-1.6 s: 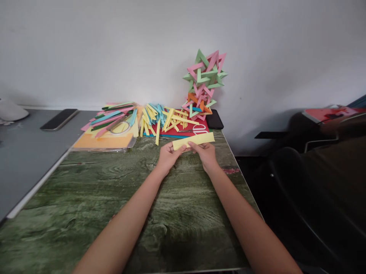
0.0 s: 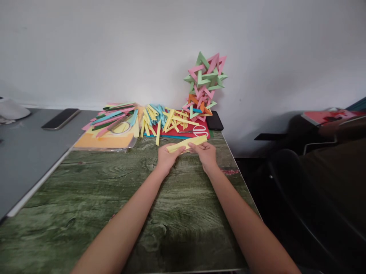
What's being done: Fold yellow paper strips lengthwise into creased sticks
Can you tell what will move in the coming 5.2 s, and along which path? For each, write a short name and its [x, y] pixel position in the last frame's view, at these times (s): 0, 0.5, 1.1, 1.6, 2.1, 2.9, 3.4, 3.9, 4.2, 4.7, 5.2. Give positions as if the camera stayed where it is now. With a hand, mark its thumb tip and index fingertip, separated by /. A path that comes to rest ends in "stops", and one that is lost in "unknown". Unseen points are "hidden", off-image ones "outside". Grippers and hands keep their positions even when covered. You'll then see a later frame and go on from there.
yellow paper strip: [187, 143] [185, 142] [185, 142] [193, 139] [195, 149] [195, 143] [195, 142] [195, 143] [195, 146] [197, 149] [197, 149]
left hand: [186, 148]/[182, 147] [185, 148]/[179, 145] [185, 147]/[179, 144] [184, 147]/[180, 144] [177, 143]/[176, 141] [186, 148]/[186, 149] [180, 143]/[181, 142] [180, 144]/[183, 142] [180, 144]/[184, 143] [183, 146]/[186, 146] [186, 148]/[189, 146]
right hand: [190, 145]/[193, 146] [196, 142]/[197, 144] [198, 141]/[198, 144] [207, 137]/[210, 140] [218, 135]/[209, 139] [204, 139]/[205, 136] [187, 151]/[186, 143] [185, 150]/[180, 146] [183, 151]/[181, 151] [184, 149]/[186, 149] [187, 147]/[189, 148]

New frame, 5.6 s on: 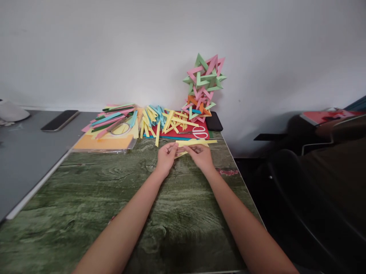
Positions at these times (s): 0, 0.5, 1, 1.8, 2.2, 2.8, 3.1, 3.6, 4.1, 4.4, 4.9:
yellow paper strip: [196, 142] [201, 141] [197, 140] [194, 142] [192, 144] [191, 144] [191, 147] [189, 149] stops
left hand: [180, 144]/[181, 144] [184, 147]/[185, 148] [185, 148]/[185, 149] [186, 149]/[186, 149] [187, 151]/[188, 150] [188, 152]/[189, 152] stops
right hand: [186, 147]/[188, 150] [189, 145]/[191, 154] [191, 144]/[191, 153] [192, 144]/[190, 153] [189, 146]/[190, 155] [190, 145]/[190, 154] [192, 143]/[194, 154] [195, 144]/[192, 142] [198, 141]/[197, 138] [198, 142]/[198, 138] [201, 140]/[196, 139]

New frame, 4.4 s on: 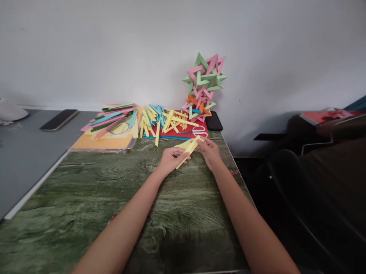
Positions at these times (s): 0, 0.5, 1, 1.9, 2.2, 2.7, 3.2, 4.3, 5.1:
yellow paper strip: [188, 152] [188, 151] [188, 153] [187, 156] [186, 156] [184, 161] [185, 159] [184, 159] [194, 144]
left hand: [190, 154]/[190, 155] [190, 153]/[190, 154] [190, 154]/[189, 156] [190, 155]/[192, 156] [191, 154]/[192, 155] [189, 152]/[191, 156] [189, 152]/[192, 154] [191, 154]/[191, 157] [182, 147]/[181, 148]
right hand: [198, 142]/[198, 137] [201, 140]/[196, 139] [194, 143]/[191, 143] [194, 142]/[191, 142] [196, 141]/[194, 139] [191, 144]/[189, 143] [189, 149]/[189, 145] [190, 147]/[189, 147] [211, 139]/[208, 139]

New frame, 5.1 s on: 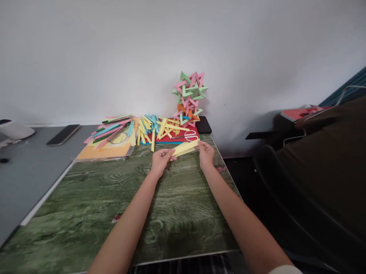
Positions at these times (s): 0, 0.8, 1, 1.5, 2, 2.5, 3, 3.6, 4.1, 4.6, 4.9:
yellow paper strip: [185, 148] [186, 138] [185, 142] [185, 139] [186, 135] [185, 136] [188, 133] [183, 135] stops
left hand: [175, 150]/[174, 152] [176, 139]/[178, 140] [174, 139]/[176, 140] [175, 139]/[177, 140] [174, 137]/[175, 138] [178, 143]/[176, 138] [172, 138]/[174, 137] [174, 137]/[177, 139] [175, 138]/[175, 142] stops
right hand: [200, 142]/[198, 142] [178, 145]/[177, 142] [176, 145]/[175, 144] [176, 144]/[175, 141] [180, 139]/[182, 144] [179, 140]/[181, 145] [181, 137]/[184, 143] [176, 143]/[177, 137] [176, 143]/[178, 141] [175, 145]/[176, 143] [175, 145]/[175, 145]

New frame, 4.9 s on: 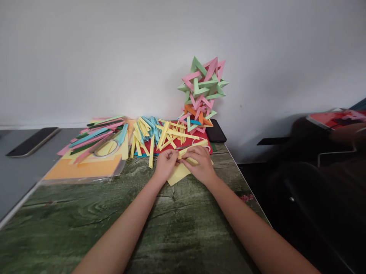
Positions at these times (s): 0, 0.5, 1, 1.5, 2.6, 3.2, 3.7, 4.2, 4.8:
yellow paper strip: [193, 150] [195, 149] [195, 145] [193, 146] [193, 143] [192, 141] [197, 141] [194, 143] [199, 142]
left hand: [180, 152]/[180, 157] [183, 153]/[185, 154] [184, 153]/[186, 152] [183, 153]/[185, 150] [186, 155]/[184, 149] [184, 154]/[185, 150] [183, 151]/[183, 148] [185, 154]/[185, 150] [186, 155]/[184, 152]
right hand: [183, 160]/[183, 160] [185, 159]/[184, 159] [186, 154]/[189, 156] [187, 153]/[189, 154] [188, 151]/[195, 154] [189, 152]/[193, 153] [189, 154]/[187, 155] stops

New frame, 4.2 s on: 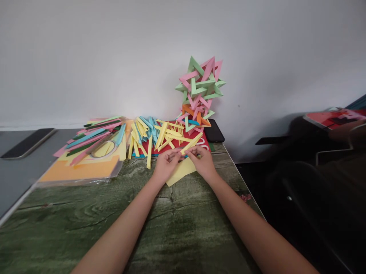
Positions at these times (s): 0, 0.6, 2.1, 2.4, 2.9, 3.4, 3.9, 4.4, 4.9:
yellow paper strip: [192, 143] [197, 142] [196, 144] [196, 142] [200, 140] [198, 139] [198, 139] [200, 140] [197, 152]
right hand: [187, 152]/[188, 154] [186, 155]/[187, 153] [184, 157]/[182, 153] [186, 152]/[190, 156] [187, 152]/[191, 158] [188, 152]/[191, 161] [188, 152]/[190, 159] [185, 155]/[190, 159] [226, 143]/[198, 149]

